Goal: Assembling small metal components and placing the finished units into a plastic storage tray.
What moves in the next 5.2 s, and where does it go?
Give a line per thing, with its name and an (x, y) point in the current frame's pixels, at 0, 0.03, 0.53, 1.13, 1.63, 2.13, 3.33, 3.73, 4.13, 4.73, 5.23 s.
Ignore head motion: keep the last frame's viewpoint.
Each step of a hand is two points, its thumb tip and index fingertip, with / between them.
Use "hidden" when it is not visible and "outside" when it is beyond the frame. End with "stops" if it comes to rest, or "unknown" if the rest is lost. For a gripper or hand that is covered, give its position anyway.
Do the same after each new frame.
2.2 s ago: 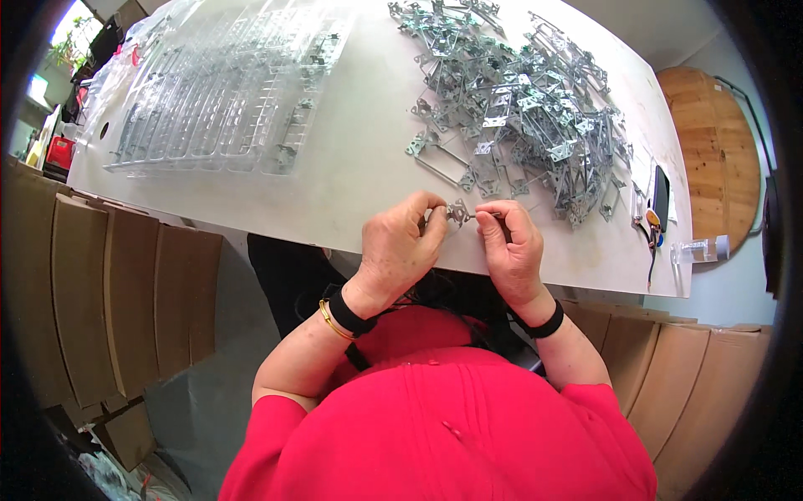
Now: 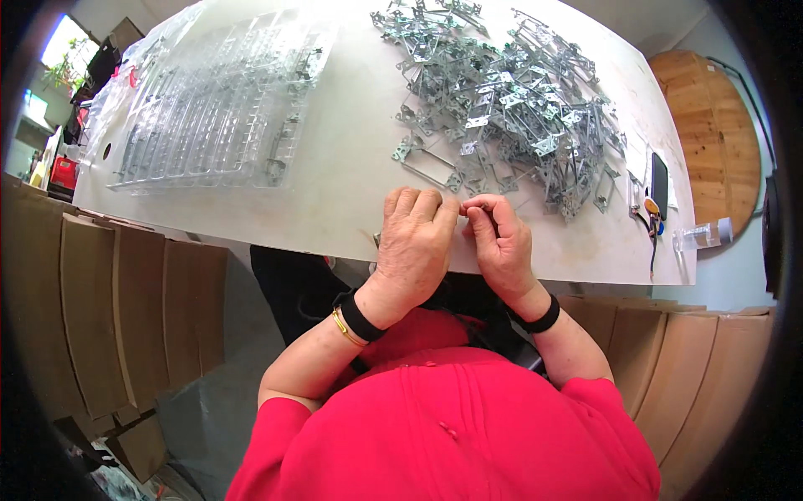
rectangular metal bracket: (412, 225) (411, 224) (383, 215) (383, 215) (383, 215) (375, 212) (144, 86) (169, 80) (172, 81) stops
left hand: (448, 222)/(454, 206) (448, 223)/(455, 209) (391, 221)/(395, 217) (329, 228)/(334, 218) (325, 215)/(326, 206) (358, 214)/(353, 212) (133, 103)/(137, 105) (159, 95)/(159, 98) (162, 97)/(161, 99) (166, 93)/(163, 94) (169, 95)/(164, 96)
right hand: (470, 209)/(469, 203) (471, 210)/(470, 204) (473, 207)/(470, 202) (473, 209)/(470, 206) (477, 209)/(472, 206) (478, 208)/(474, 206) (483, 214)/(478, 213) (487, 221)/(484, 221) stops

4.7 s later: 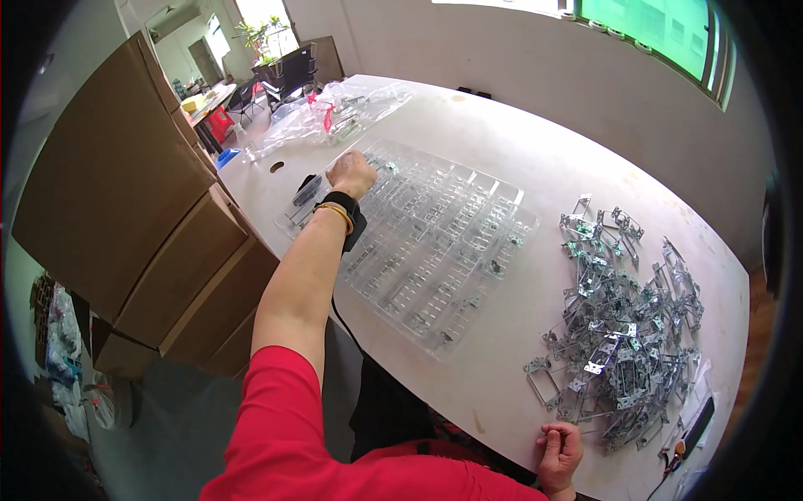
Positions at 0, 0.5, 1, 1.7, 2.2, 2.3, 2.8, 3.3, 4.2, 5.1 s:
left hand: (363, 172)/(358, 167) (364, 175)/(357, 169) (364, 174)/(359, 170) (372, 176)/(368, 173) (372, 178)/(368, 174) (372, 177)/(368, 174) (372, 178)/(369, 175) (371, 175)/(368, 173) (494, 396)/(497, 388) (533, 420)/(545, 390)

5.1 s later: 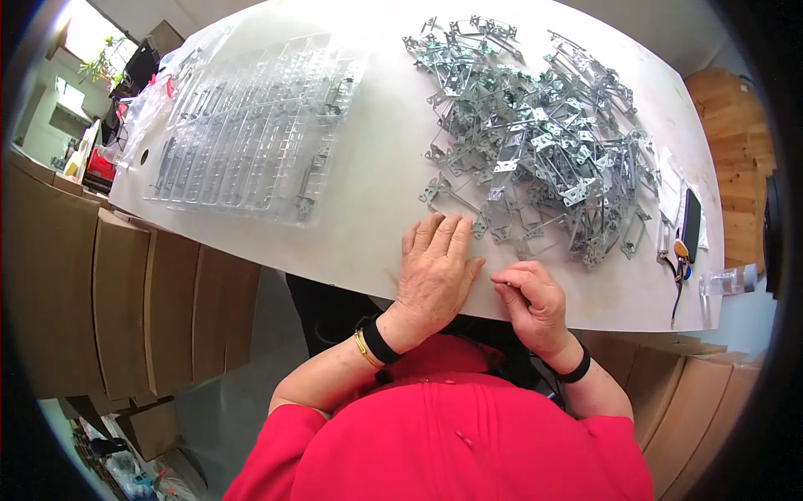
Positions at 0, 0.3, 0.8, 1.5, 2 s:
rectangular metal bracket: (454, 207) (427, 229) (429, 236) (429, 246) (429, 246)
left hand: (475, 259)/(467, 218) (437, 261)/(434, 247) (428, 236)/(426, 215) (426, 194)/(426, 192) (443, 208)/(442, 203)

